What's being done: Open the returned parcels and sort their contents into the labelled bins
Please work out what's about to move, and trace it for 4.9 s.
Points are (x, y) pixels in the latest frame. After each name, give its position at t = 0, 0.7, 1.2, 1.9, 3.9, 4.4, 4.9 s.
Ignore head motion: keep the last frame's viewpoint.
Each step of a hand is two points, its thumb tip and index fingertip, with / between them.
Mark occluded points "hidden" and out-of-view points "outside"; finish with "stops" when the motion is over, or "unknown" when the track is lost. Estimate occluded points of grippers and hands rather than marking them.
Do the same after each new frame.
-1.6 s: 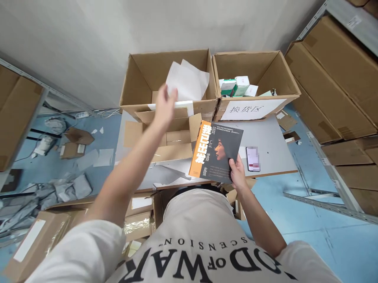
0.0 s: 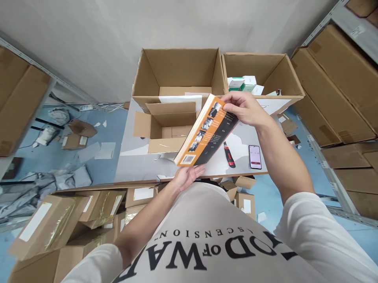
orange and black book: (207, 132) (213, 140) (204, 147) (203, 133) (189, 94) (193, 95) (193, 95)
small taped cardboard box: (171, 128) (171, 128) (171, 128) (171, 128) (171, 128) (176, 130) (181, 132)
left hand: (195, 163)/(197, 161) (194, 162)/(194, 165) (194, 160)/(193, 159) (200, 163)/(206, 171) (164, 162)/(165, 164) unknown
right hand: (226, 101)/(223, 103) (212, 113)/(210, 109) (220, 113)/(217, 112) (205, 103)/(211, 107) (189, 90)/(191, 92) (218, 107)/(216, 105) (203, 147)/(200, 146)

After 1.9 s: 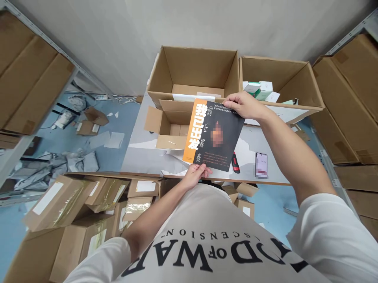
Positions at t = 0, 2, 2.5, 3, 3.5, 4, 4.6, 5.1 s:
orange and black book: (214, 135) (202, 94) (206, 96) stops
small taped cardboard box: (171, 126) (171, 126) (181, 128) (190, 131) (204, 144) (204, 146) (203, 150) (203, 146)
left hand: (207, 164)/(211, 173) (171, 159)/(171, 161) unknown
right hand: (220, 106)/(225, 110) (202, 91)/(204, 92) (230, 111)/(229, 108) (210, 149)/(207, 148) (226, 151)/(223, 159) (221, 172)/(222, 162) (226, 149)/(226, 156) (232, 159)/(237, 156)

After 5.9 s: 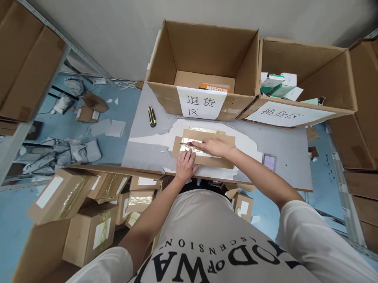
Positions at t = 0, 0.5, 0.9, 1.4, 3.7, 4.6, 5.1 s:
small taped cardboard box: (206, 149) (207, 150) (210, 149) (210, 149) (206, 145) (246, 210) (268, 246)
red and black utility knife: (196, 145) (201, 147) (245, 154) (261, 154) (245, 161) stops
left hand: (200, 165)/(196, 154) (200, 164)/(195, 153) (201, 165)/(197, 153) (201, 165)/(197, 153) (186, 162)/(181, 152) unknown
right hand: (204, 149)/(192, 144) (213, 149)/(199, 146) (261, 158)/(239, 154) (276, 162)/(263, 150) (222, 171)/(224, 159) unknown

